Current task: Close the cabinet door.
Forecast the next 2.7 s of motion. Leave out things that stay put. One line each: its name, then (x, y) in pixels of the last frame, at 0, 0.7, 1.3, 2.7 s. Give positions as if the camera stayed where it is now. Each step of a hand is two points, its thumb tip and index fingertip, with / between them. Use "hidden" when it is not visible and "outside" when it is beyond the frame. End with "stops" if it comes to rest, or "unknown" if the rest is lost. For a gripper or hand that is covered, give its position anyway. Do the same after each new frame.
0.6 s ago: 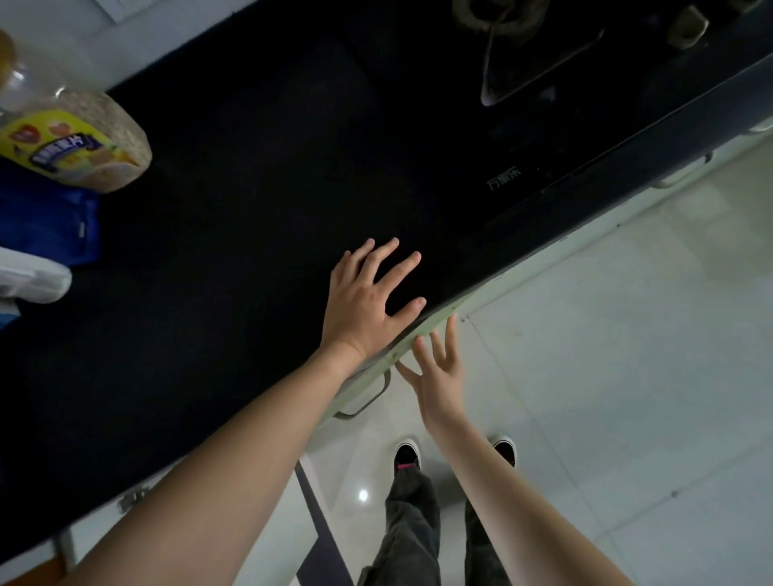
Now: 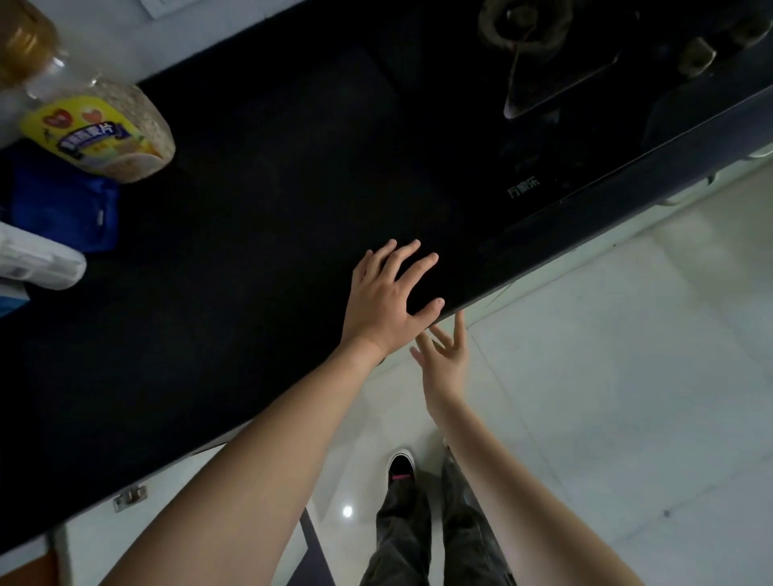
pale green cabinet door with metal handle: (405, 350) (389, 356) stops
pale green cabinet door with metal handle: (151, 514) (151, 514) outside (209, 492)
left hand: (435, 297)/(430, 257) (225, 471)/(212, 441) outside (231, 484)/(223, 480)
right hand: (418, 329)/(456, 312) (286, 394)/(266, 378) (197, 436)/(165, 410) (199, 435)/(164, 409)

